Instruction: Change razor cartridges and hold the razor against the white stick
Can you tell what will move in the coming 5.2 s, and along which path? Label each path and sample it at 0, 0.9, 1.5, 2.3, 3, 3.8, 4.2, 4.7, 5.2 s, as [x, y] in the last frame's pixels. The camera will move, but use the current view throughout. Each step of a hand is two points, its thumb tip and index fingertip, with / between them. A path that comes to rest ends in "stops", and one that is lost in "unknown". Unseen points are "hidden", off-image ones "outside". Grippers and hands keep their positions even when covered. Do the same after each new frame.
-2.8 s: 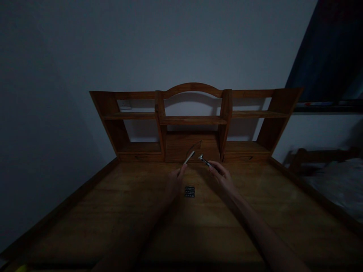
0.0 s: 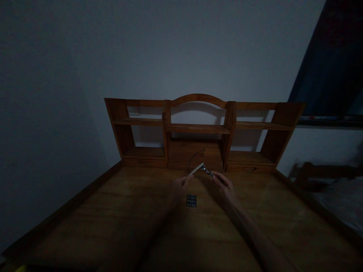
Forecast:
black and silver razor handle: [209, 173] [209, 174] [214, 178] [215, 179] [208, 182] [213, 179] [212, 179] [212, 179] [217, 177]
right hand: [214, 178]/[211, 173] [214, 178]/[210, 174] [216, 175]/[212, 181] [215, 174]/[214, 185] [211, 179]/[209, 189] [215, 176]/[213, 185] [213, 178]/[211, 186] [213, 178]/[210, 186] [219, 173]/[216, 181]

